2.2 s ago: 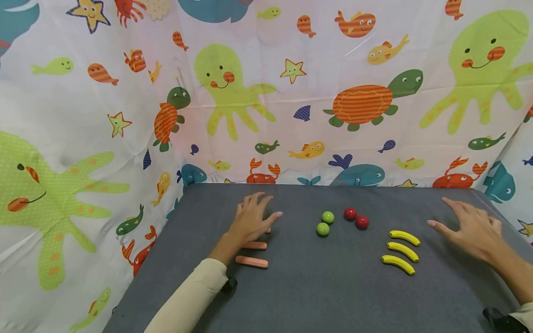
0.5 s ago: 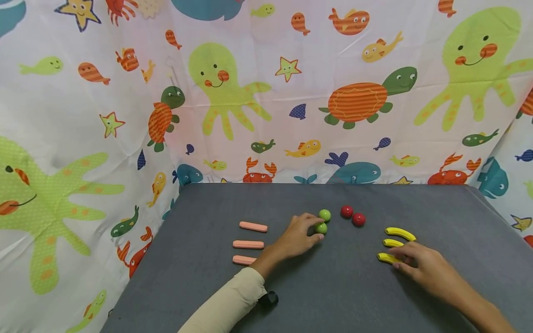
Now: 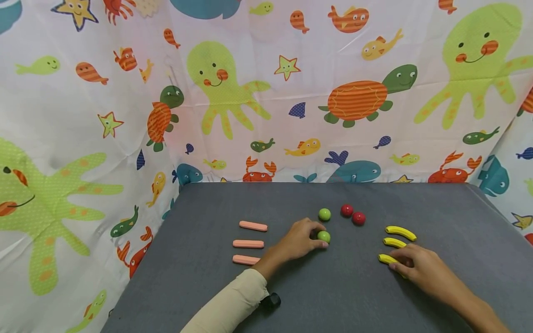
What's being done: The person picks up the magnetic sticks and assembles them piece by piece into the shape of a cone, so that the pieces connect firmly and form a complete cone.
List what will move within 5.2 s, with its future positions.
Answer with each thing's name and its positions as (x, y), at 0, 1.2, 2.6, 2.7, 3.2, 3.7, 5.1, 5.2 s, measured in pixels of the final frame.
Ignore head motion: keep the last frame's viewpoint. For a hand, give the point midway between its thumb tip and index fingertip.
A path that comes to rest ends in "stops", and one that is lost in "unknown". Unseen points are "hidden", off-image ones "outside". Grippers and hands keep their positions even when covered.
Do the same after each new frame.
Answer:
green magnetic ball: (324, 238) (336, 249) (345, 262) (346, 262) (346, 261) (345, 262) (348, 268) (347, 267)
curved yellow magnetic stick: (395, 262) (377, 261) (367, 271) (367, 271) (368, 277) (349, 283) (329, 275) (329, 274)
left hand: (328, 237) (342, 249) (349, 259) (347, 259) (342, 271) (348, 288) (329, 265) (333, 265)
right hand: (388, 262) (370, 259) (361, 269) (361, 268) (350, 260) (345, 261) (345, 258) (347, 255)

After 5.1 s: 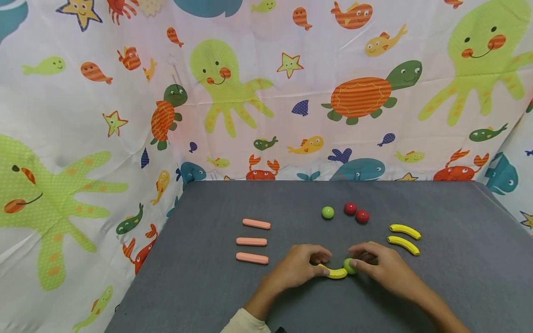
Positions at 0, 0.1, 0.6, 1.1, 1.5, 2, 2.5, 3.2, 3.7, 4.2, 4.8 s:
curved yellow magnetic stick: (405, 243) (405, 243) (405, 243) (405, 243) (399, 242) (403, 245) (403, 244) (384, 242) (367, 247) (359, 248) (361, 249)
left hand: (332, 263) (336, 263) (349, 263) stops
right hand: (348, 256) (350, 253) (367, 231) (385, 228) (393, 233) (398, 238) (398, 242) (380, 239) (364, 242) (357, 241) (358, 244)

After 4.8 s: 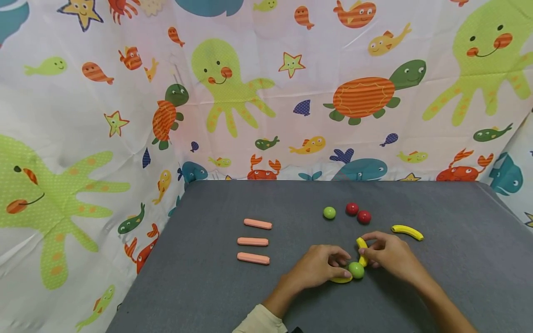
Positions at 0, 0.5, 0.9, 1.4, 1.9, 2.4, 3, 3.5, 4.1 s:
green magnetic ball: (356, 270) (361, 269) (364, 269) (369, 269) stops
curved yellow magnetic stick: (340, 279) (343, 277) (351, 282) (365, 290) (371, 292) stops
left hand: (352, 266) (342, 275) (349, 282) (361, 294) (367, 297) (369, 296) (355, 260) (334, 220) (332, 209)

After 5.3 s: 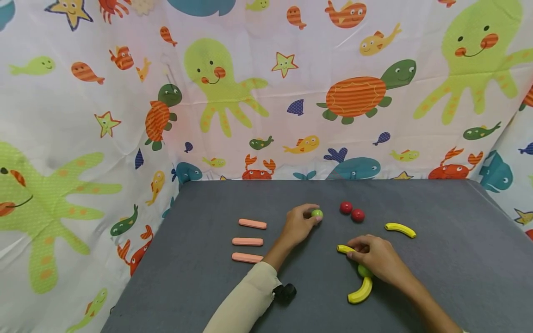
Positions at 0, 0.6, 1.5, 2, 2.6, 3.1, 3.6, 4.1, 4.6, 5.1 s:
green magnetic ball: (365, 270) (365, 270) (365, 270) (364, 271) (362, 273) (360, 273) (360, 272) (360, 273) (358, 271) (352, 279)
green magnetic ball: (317, 216) (317, 224) (322, 240) (325, 244) (328, 247) (329, 246) (329, 246) (327, 246) (325, 246) (329, 245)
curved yellow magnetic stick: (363, 292) (364, 292) (363, 292) (361, 293) (356, 294) (354, 294) (354, 294) (355, 294) (352, 292) (340, 294)
left hand: (322, 211) (322, 223) (325, 238) (329, 242) (331, 243) (332, 244) (331, 242) (341, 245) (351, 285) (343, 292)
right hand: (347, 250) (347, 250) (348, 250) (347, 250) (345, 250) (345, 251) (345, 251) (338, 244) (328, 241) (330, 241)

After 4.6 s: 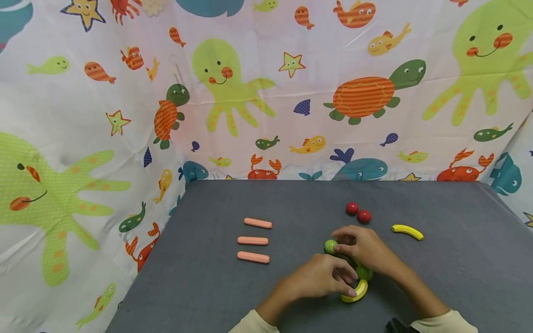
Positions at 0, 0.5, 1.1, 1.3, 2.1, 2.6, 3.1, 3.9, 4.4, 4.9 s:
green magnetic ball: (364, 272) (357, 280) (347, 283) (342, 281) (327, 272) (319, 263) (319, 263) stops
green magnetic ball: (331, 247) (335, 246) (352, 248) (357, 251) (362, 264) (357, 269) stops
curved yellow magnetic stick: (357, 293) (346, 295) (325, 281) (322, 274) (315, 256) (313, 247) (314, 251) (314, 245) stops
curved yellow magnetic stick: (354, 258) (354, 262) (360, 270) (360, 272) (349, 279) (338, 277) (338, 276) (345, 280) hidden hidden
left hand: (357, 286) (349, 293) (329, 279) (324, 270) (318, 245) (318, 236) (325, 234) (361, 262) (364, 268) (363, 267)
right hand: (333, 241) (336, 242) (350, 245) (354, 247) (360, 261) (355, 268) (360, 258) (379, 221) (395, 222) (402, 224)

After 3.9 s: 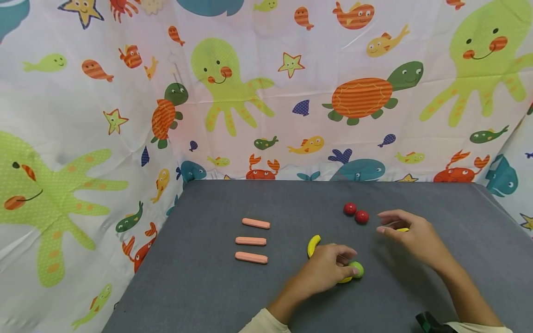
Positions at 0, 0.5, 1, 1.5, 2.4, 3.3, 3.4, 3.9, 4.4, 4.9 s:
curved yellow magnetic stick: (404, 229) (404, 229) (403, 229) (401, 235) (400, 237) (376, 245) (374, 246) (369, 249) stops
left hand: (359, 262) (362, 268) (361, 267) (360, 268) (359, 266) (360, 265) (360, 265) (359, 265) (359, 265) (351, 249)
right hand: (377, 222) (392, 222) (399, 225) (399, 231) (395, 233) (373, 237) (371, 238) (366, 241) stops

